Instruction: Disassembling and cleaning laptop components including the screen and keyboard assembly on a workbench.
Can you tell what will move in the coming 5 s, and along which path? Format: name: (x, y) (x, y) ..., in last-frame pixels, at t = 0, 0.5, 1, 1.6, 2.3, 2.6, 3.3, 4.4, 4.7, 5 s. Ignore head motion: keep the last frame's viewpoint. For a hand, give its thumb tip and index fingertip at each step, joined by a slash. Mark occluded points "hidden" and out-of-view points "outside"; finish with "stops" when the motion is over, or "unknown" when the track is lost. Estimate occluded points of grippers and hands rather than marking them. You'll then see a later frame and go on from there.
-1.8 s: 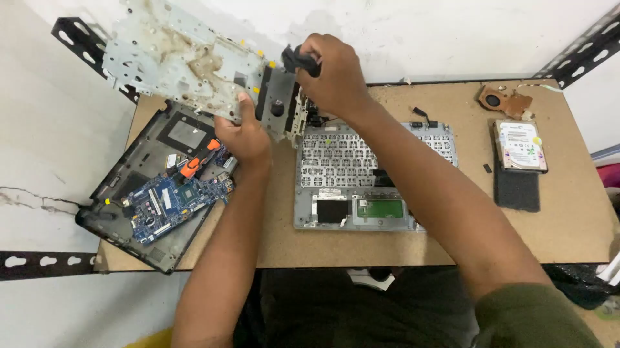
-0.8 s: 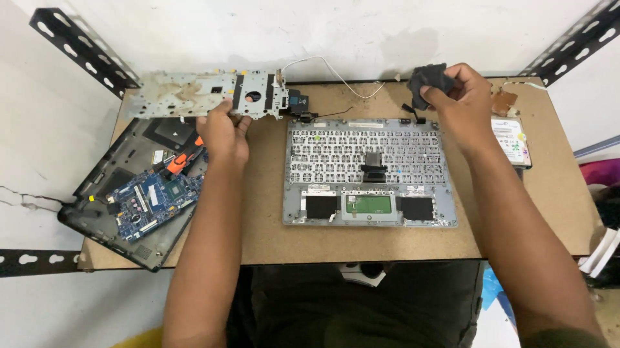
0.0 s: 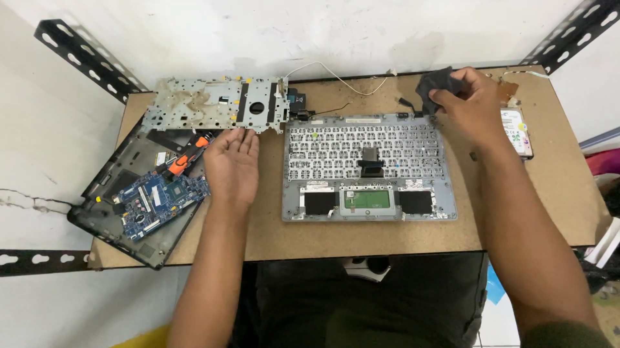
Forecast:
dark cleaning cloth: (438, 90) (460, 130) (465, 146) (493, 101) (521, 115) (533, 158) (516, 208) (494, 194) (485, 193) (485, 197)
silver laptop screen and keyboard assembly: (368, 166) (368, 166) (376, 168) (378, 119) (393, 109) (401, 142) (386, 182) (376, 171) (371, 168) (374, 175)
left hand: (237, 128)/(231, 125) (303, 172)/(273, 144) (306, 174)/(284, 155) (293, 125)/(280, 103) (283, 121)/(270, 100) (287, 152)/(285, 134) (281, 182)/(279, 174) (306, 196)/(292, 161) (318, 212)/(278, 161) (329, 242)/(292, 179)
right hand: (431, 93)/(442, 89) (471, 139)/(448, 125) (457, 149)/(457, 126) (464, 100)/(472, 77) (491, 102)/(521, 92) (500, 140)/(524, 129) (491, 207)/(493, 191) (467, 191)/(469, 188) (456, 190)/(460, 177) (458, 191)/(462, 186)

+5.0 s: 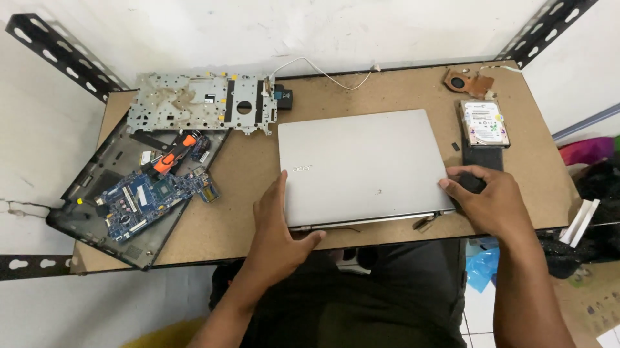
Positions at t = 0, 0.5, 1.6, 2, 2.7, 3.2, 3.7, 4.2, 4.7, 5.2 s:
dark cleaning cloth: (469, 184) (474, 181) (383, 191) (386, 189) (380, 191) (390, 199) (352, 189) (412, 174) (325, 165) (376, 118)
left hand: (321, 233)/(282, 173) (320, 234)/(293, 179) (297, 237)/(302, 206) (296, 236)/(304, 207) (300, 234)/(301, 222) (298, 235)/(297, 225) stops
right hand: (443, 180)/(447, 175) (454, 174)/(462, 164) (384, 206)/(363, 192) (390, 201)/(383, 191) (374, 199)/(372, 190) (395, 208)/(387, 202) (347, 212)/(346, 189) (410, 208)/(410, 178) (316, 211)/(322, 173) (359, 151)/(372, 121)

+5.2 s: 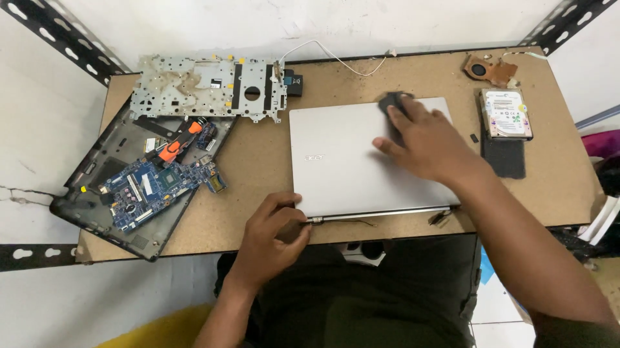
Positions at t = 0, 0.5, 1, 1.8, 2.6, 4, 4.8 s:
dark cleaning cloth: (392, 106) (314, 118) (429, 113) (323, 116) (339, 169) (493, 132) (493, 132)
left hand: (312, 227)/(306, 221) (310, 227)/(305, 222) (310, 227)/(305, 221) (312, 229)/(305, 221) (314, 228)/(306, 220) (302, 230)/(315, 208) (303, 225)/(314, 205)
right hand: (374, 141)/(387, 110) (301, 161)/(306, 124) (423, 141)/(431, 114) (315, 150)/(316, 120) (334, 221)/(331, 174) (449, 229)/(442, 187) (459, 210)/(462, 184)

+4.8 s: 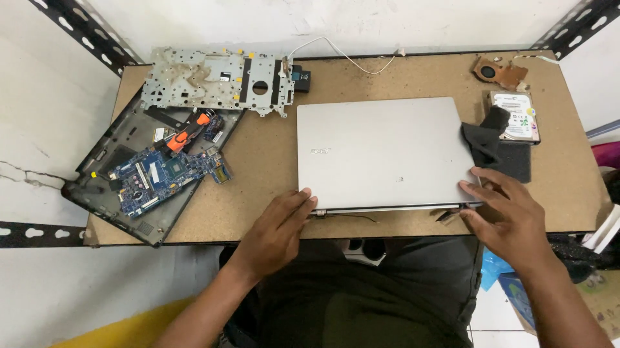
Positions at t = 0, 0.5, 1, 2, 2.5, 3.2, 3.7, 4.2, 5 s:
silver laptop screen and keyboard assembly: (385, 155) (385, 150) (386, 149) (386, 146) (387, 143) (388, 142) (396, 132) (401, 116) (389, 89)
left hand: (305, 219)/(316, 200) (310, 215)/(310, 179) (309, 212)/(311, 184) (324, 219)/(314, 178) (327, 207)/(321, 169) (324, 200)/(324, 173) (330, 187)/(320, 153) (294, 129)/(303, 111) (298, 85)/(292, 65)
right hand: (462, 211)/(466, 185) (465, 207)/(471, 188) (466, 199)/(469, 186) (474, 192)/(476, 176) (482, 188)/(478, 172) (483, 187)/(479, 169) (502, 162)/(494, 146) (518, 119)/(512, 101) (511, 59)/(509, 40)

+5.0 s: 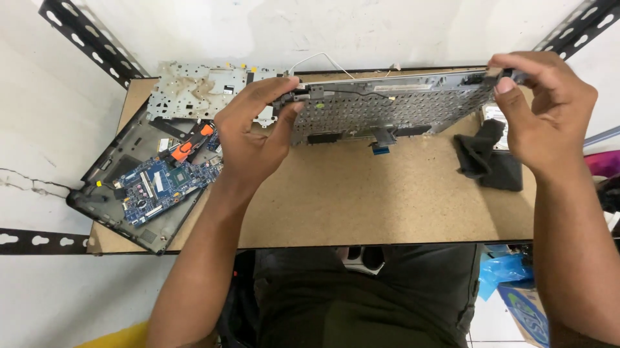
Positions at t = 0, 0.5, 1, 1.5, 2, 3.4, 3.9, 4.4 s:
silver laptop screen and keyboard assembly: (386, 104) (377, 107) (384, 108) (382, 97) (377, 98) (370, 108) (379, 94) (383, 138)
left hand: (300, 102)/(295, 84) (299, 91)/(297, 76) (297, 79)/(294, 55) (297, 80)/(285, 61) (298, 79)/(300, 69) (292, 70)/(296, 68) (298, 83)/(294, 68) (298, 146)/(296, 136)
right hand: (498, 78)/(496, 60) (402, 66)/(397, 48) (290, 56)/(343, 75) (282, 61)/(315, 94) (284, 62)/(299, 90) (290, 69)/(310, 66) (282, 68)/(299, 63) (354, 151)/(342, 132)

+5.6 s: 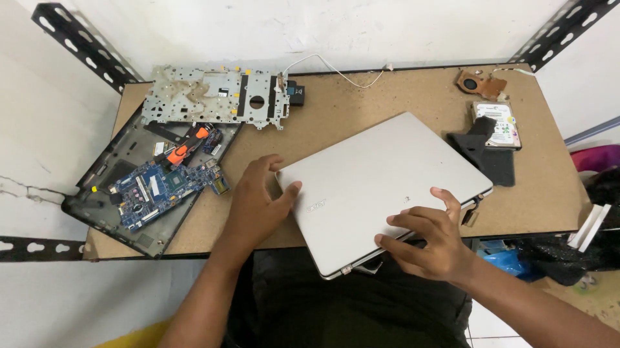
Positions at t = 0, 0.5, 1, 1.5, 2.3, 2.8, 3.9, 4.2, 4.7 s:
silver laptop screen and keyboard assembly: (380, 191) (360, 212) (348, 191) (357, 194) (353, 191) (351, 180) (358, 172) stops
left hand: (297, 183)/(281, 158) (301, 181)/(291, 179) (290, 199)/(292, 186) (311, 234)/(302, 223) (334, 263)/(333, 242) (356, 261)/(362, 241) (356, 262)/(357, 247) (358, 261)/(362, 250) (356, 259)/(360, 243)
right hand: (385, 243)/(378, 243) (395, 254)/(389, 253) (411, 207)/(409, 202) (420, 185)/(408, 176) (387, 155)/(384, 141) (372, 135)/(360, 124) (377, 224)/(359, 208) (374, 225)/(362, 218) (364, 237)/(352, 234)

